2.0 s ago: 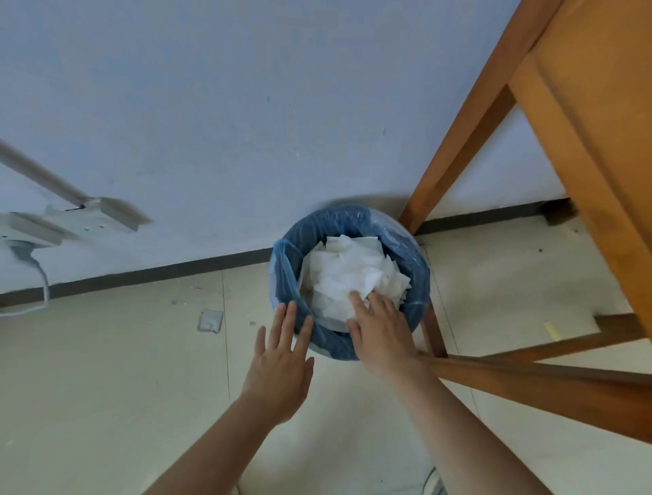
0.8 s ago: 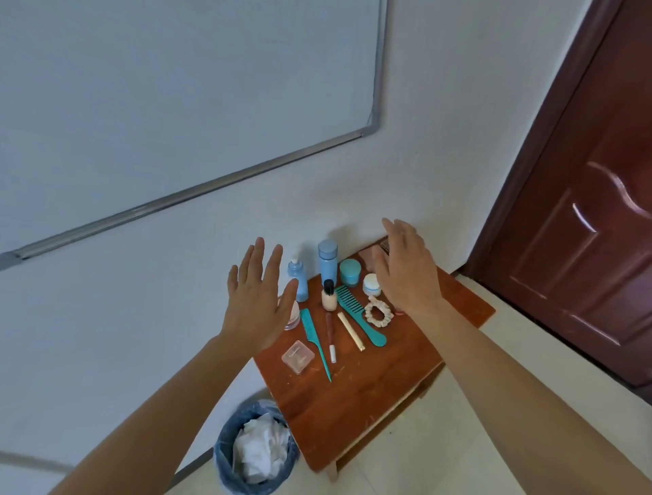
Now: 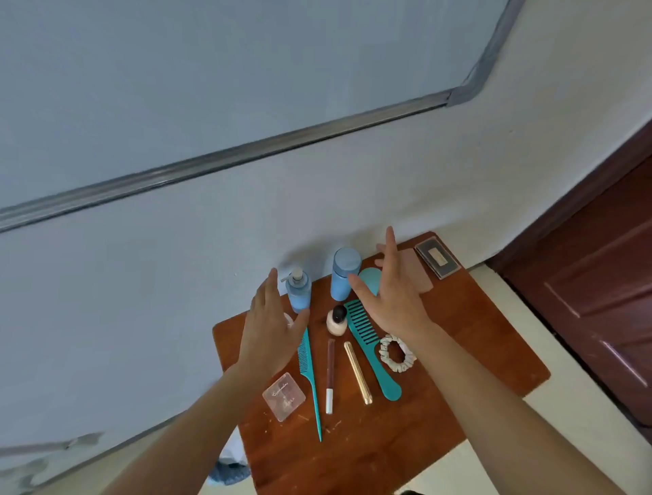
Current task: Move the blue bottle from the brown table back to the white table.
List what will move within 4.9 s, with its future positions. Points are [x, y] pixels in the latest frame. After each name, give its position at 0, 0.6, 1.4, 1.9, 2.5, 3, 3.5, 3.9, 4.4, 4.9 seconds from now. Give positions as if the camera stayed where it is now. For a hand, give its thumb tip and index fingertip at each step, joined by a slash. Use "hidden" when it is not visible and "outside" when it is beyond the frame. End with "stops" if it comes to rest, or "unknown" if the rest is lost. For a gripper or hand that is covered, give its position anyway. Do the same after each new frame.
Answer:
blue pump bottle: [298, 290] [300, 286] outside hidden hidden hidden hidden hidden outside hidden
tall blue capped bottle: [344, 274] [344, 267] outside hidden hidden hidden hidden hidden outside hidden
left hand: [314, 307]/[275, 268] [315, 291]/[288, 282] outside unknown
right hand: [350, 274]/[392, 226] [334, 279]/[348, 257] outside unknown

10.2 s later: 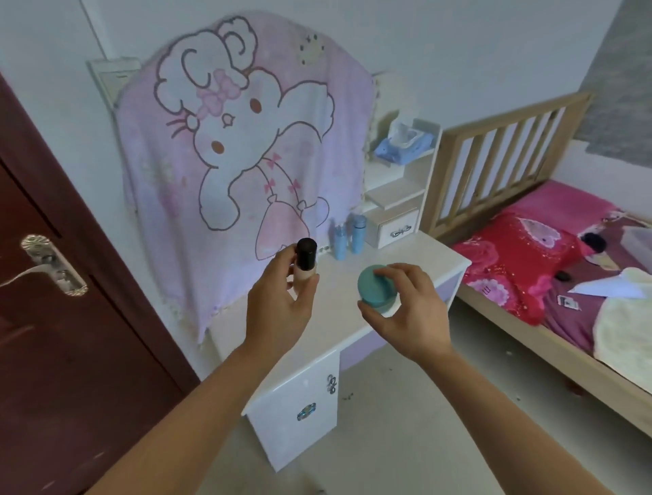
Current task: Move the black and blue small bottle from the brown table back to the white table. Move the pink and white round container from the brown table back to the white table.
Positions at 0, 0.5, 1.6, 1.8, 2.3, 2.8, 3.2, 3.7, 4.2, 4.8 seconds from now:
small beige bottle with black cap: [305, 263] [355, 190] [356, 247] [356, 251] stops
teal round jar: [377, 288] [409, 208] [375, 247] [374, 250] stops
left hand: [314, 275]/[305, 250] [362, 192]/[355, 184] [361, 248]/[355, 243] [361, 252]/[354, 248] [359, 238]/[352, 230] [303, 214]/[278, 208] outside unknown
right hand: [361, 305]/[378, 272] [397, 215]/[411, 197] [375, 252]/[376, 241] [373, 254]/[374, 245] [378, 226]/[375, 226] [321, 209]/[306, 195] [208, 378]/[154, 336] unknown

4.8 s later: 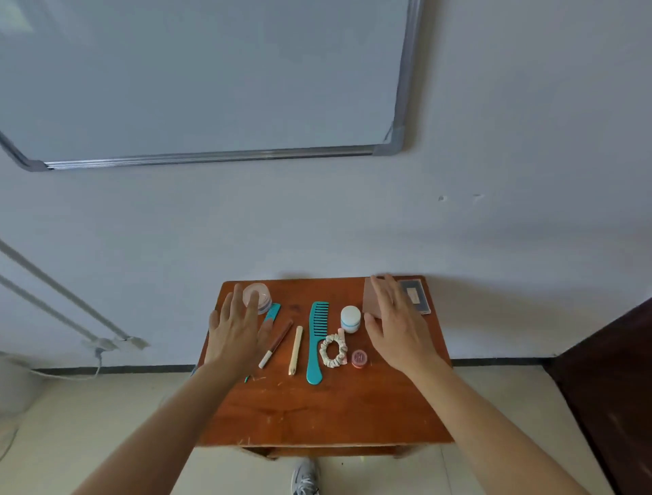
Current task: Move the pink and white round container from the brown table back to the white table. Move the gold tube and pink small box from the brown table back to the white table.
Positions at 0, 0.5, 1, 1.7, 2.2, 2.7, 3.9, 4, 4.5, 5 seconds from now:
round pink powder container: [258, 298] [258, 298] [281, 277] outside hidden hidden hidden hidden hidden hidden
small white jar: [350, 318] [348, 316] [363, 293] hidden hidden hidden hidden hidden hidden hidden
left hand: [274, 316]/[256, 285] [273, 311]/[267, 284] [289, 289]/[288, 263] unknown
right hand: [366, 310]/[376, 272] [337, 321]/[349, 298] [353, 302]/[363, 281] unknown

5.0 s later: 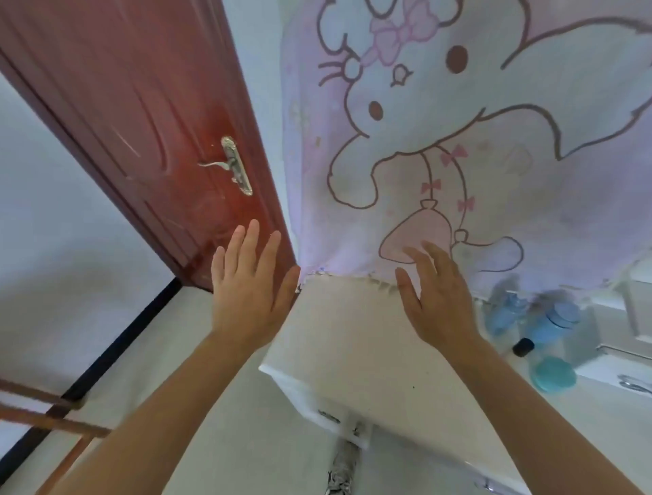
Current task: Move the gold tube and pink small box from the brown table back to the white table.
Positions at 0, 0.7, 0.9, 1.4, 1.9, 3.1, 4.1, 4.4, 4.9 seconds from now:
gold tube: outside outside outside outside outside outside outside outside [152, 350]
small dark pink pot: outside outside outside outside outside outside outside outside [226, 450]
right hand: [402, 270]/[407, 250] outside outside outside outside outside outside outside [197, 459]/[211, 437]

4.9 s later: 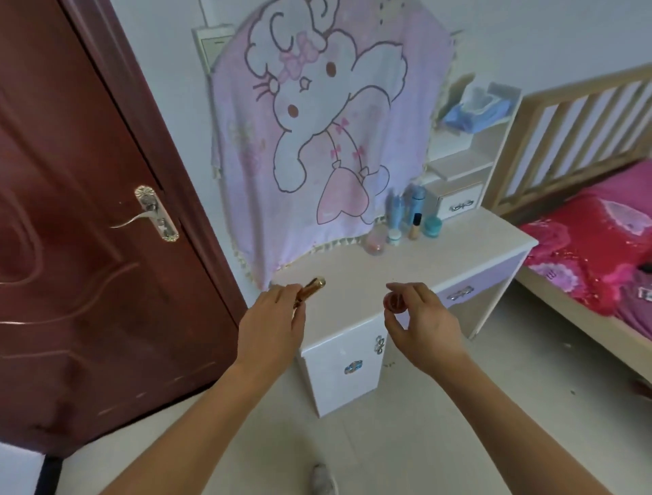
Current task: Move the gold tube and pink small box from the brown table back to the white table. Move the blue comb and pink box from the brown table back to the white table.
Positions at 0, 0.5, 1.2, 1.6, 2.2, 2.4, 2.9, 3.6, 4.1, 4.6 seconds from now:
gold tube: [309, 290] [339, 219] [347, 250] [349, 242] hidden hidden hidden hidden hidden hidden
small dark pink pot: [394, 302] [408, 230] [393, 255] [393, 257] hidden hidden hidden hidden hidden hidden
left hand: [301, 306]/[299, 294] [338, 225]/[337, 224] [350, 255]/[345, 253] [354, 246]/[341, 245] [292, 213]/[272, 204] [237, 255]/[202, 247] outside unknown
right hand: [389, 315]/[390, 290] [403, 234]/[405, 219] [393, 255]/[391, 248] [390, 259]/[391, 246] [329, 203]/[321, 192] [274, 223]/[259, 208] outside unknown

